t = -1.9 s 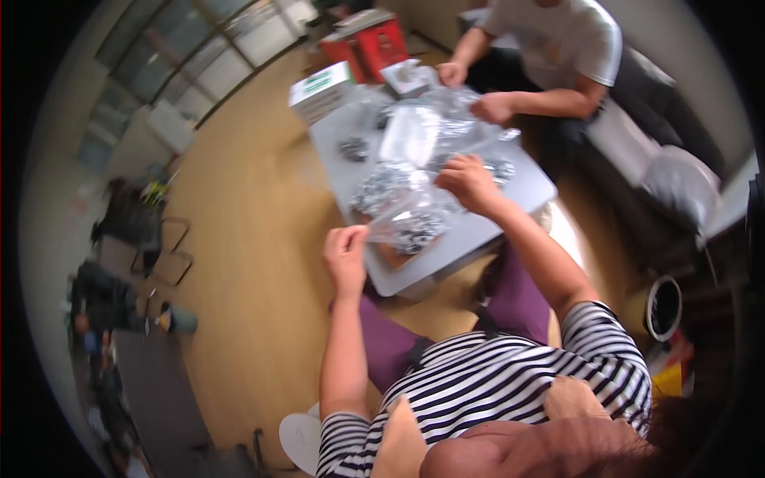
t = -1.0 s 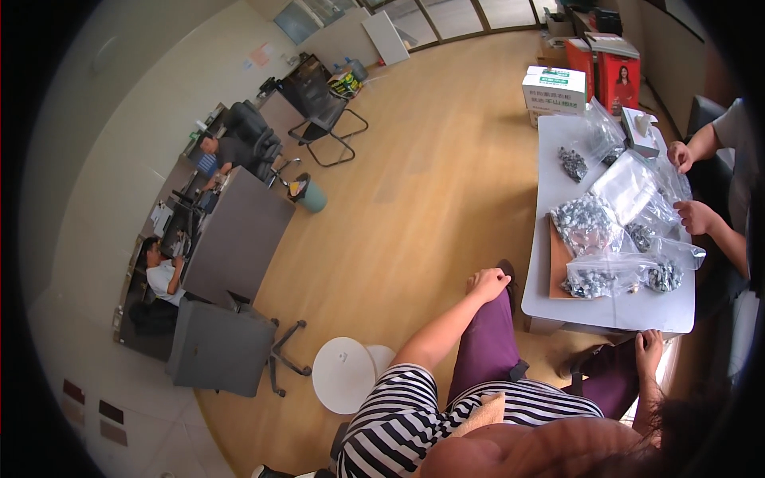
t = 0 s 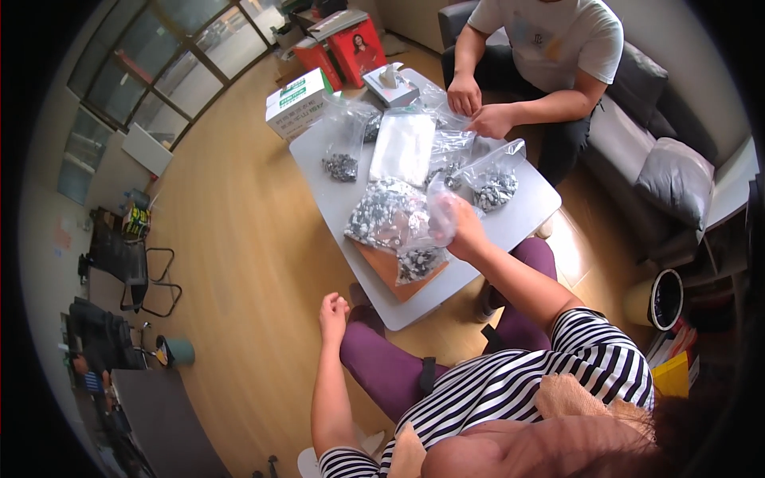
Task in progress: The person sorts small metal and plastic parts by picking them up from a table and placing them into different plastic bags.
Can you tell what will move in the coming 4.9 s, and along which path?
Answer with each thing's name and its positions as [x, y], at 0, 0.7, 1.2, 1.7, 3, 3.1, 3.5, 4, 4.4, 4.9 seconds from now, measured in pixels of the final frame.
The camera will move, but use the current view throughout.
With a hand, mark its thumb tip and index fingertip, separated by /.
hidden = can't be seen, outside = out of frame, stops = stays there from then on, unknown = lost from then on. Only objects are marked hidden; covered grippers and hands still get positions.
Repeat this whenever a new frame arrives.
clear zip bag of grey and white parts: [426, 245] [502, 278] [499, 276] [508, 268] [456, 283] [426, 289] [382, 242] [377, 252] [387, 262] [387, 278]
clear zip bag of dark metal parts: [341, 157] [341, 157] [331, 151] [320, 152] [388, 264] [390, 270] [388, 282] [367, 277] [375, 277] [374, 276]
left hand: [340, 298]/[338, 295] [373, 131]/[354, 127] [375, 134]/[363, 120] [281, 125]/[276, 134] [373, 282]/[366, 278] [383, 283]/[371, 268] [385, 293]/[360, 259] [370, 279]/[345, 246] [362, 284]/[343, 250] [338, 284]/[331, 256]
right hand: [435, 209]/[437, 216] [503, 232]/[491, 239] [506, 236]/[499, 250] [517, 230]/[507, 236] [448, 175]/[449, 197] [399, 182]/[416, 207] [384, 178]/[379, 184] [349, 208]/[348, 216] [399, 250]/[398, 244] [401, 233]/[388, 231]

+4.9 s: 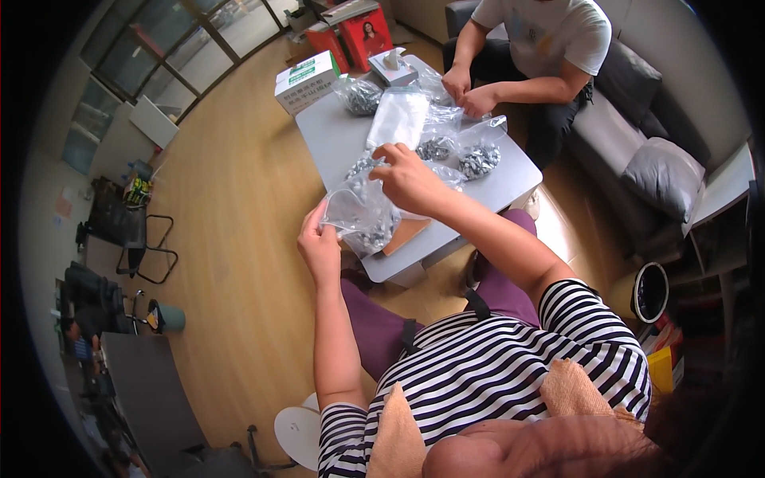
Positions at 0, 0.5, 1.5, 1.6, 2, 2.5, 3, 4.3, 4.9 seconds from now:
clear zip bag of dark metal parts: [362, 222] [379, 232] [388, 206] [387, 205] [389, 208] [387, 212] [386, 219] stops
left hand: [329, 227]/[325, 202] [354, 214]/[366, 201] [334, 212]/[329, 214] [335, 208]/[332, 209] [336, 207]/[335, 209] [345, 206]/[342, 208] [349, 206]/[344, 204] [357, 206]/[354, 209] [349, 207]/[348, 212]
right hand: [387, 179]/[376, 177] [373, 228]/[379, 226] [414, 167]/[415, 159] [419, 166]/[419, 160] [412, 176]/[416, 175] [393, 189]/[395, 183] [381, 194]/[382, 192] [375, 203]/[375, 200] [391, 193]/[392, 193]

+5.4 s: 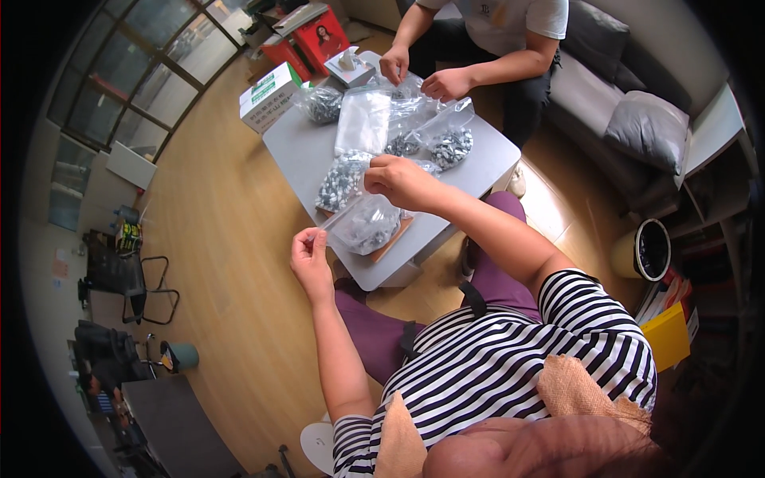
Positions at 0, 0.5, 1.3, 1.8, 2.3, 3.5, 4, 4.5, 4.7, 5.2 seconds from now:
clear zip bag of dark metal parts: [363, 223] [365, 221] [284, 156] [298, 136] stops
left hand: [321, 231]/[320, 233] [317, 237]/[317, 241] [334, 289]/[331, 284] [328, 284]/[324, 280] [326, 280]/[324, 283] [333, 269]/[333, 278] [326, 275]/[324, 283] stops
right hand: [382, 190]/[379, 189] [381, 189]/[385, 182] [259, 112]/[264, 108] [380, 204]/[385, 201] [460, 212]/[463, 210] [491, 195]/[495, 195] [478, 203]/[480, 204] [476, 202]/[480, 204] [475, 199]/[479, 202] [478, 194]/[482, 200]

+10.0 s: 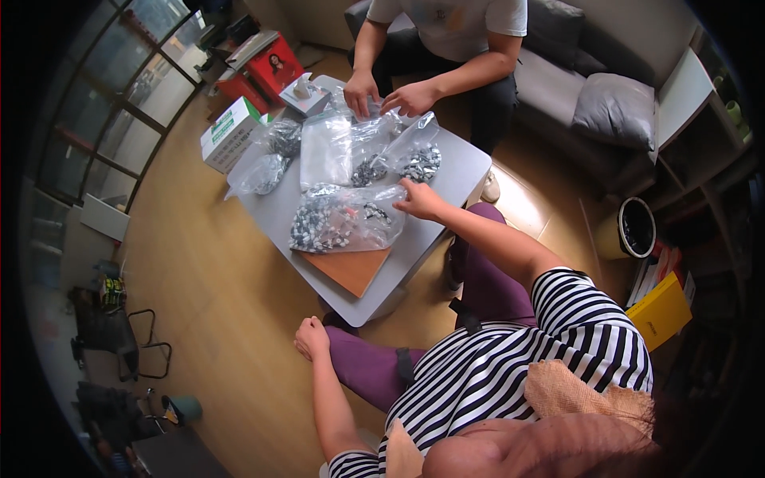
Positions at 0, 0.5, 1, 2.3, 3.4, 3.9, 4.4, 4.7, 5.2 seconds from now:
new clear zip bag: hidden hidden hidden hidden [349, 248] [369, 322] [375, 298] [378, 302] [357, 304]
left hand: [313, 319]/[314, 326] [312, 321]/[313, 329] [317, 322]/[318, 331] [310, 314]/[311, 326] [330, 279]/[327, 263] [332, 321]/[329, 305] [385, 312]/[385, 310] [367, 314]/[373, 315] [325, 323]/[327, 313]
right hand: [395, 199]/[402, 191] [386, 196]/[390, 199] [350, 125]/[352, 118] [333, 131]/[333, 130] [376, 317]/[363, 307] [384, 294]/[387, 295] [369, 310]/[389, 305] [376, 305]/[394, 306] [382, 290]/[391, 299]

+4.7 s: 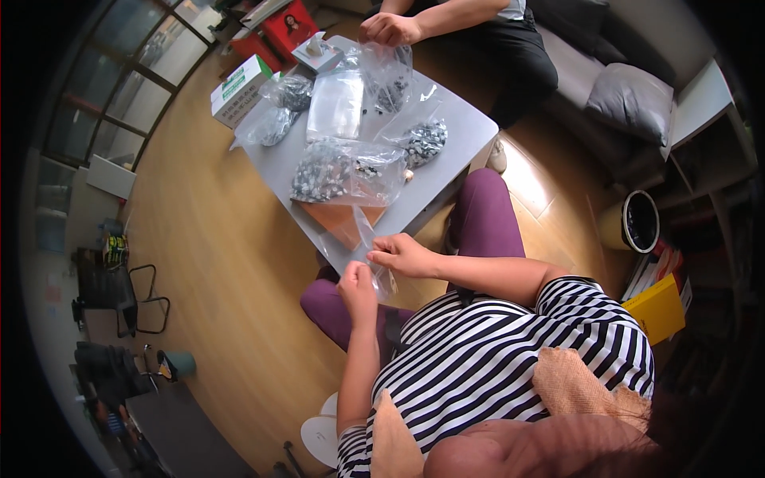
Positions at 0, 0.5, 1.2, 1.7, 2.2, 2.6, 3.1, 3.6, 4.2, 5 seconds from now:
new clear zip bag: [372, 253] [351, 254] [352, 236] [360, 234] [363, 238] [364, 231] [363, 232] [370, 239] stops
handful of small black and white parts: hidden hidden hidden [379, 175] [384, 182] [394, 183] [398, 185] [382, 238] [367, 246] [370, 247]
left hand: [360, 266]/[366, 267] [317, 271]/[321, 261] [349, 256]/[349, 243] [349, 251]/[351, 241] [351, 253]/[352, 242] [353, 246]/[353, 235] [355, 248]/[355, 237] [361, 246]/[352, 229] [349, 249]/[341, 233] [357, 249]/[354, 235]
right hand: [369, 256]/[388, 260] [378, 242]/[385, 252] [349, 167]/[355, 158] [388, 150]/[365, 159] [391, 162]/[370, 170] [402, 161]/[377, 170] [406, 167]/[377, 167] [372, 218]/[361, 229] [351, 190]/[335, 172] [374, 148]/[359, 153]

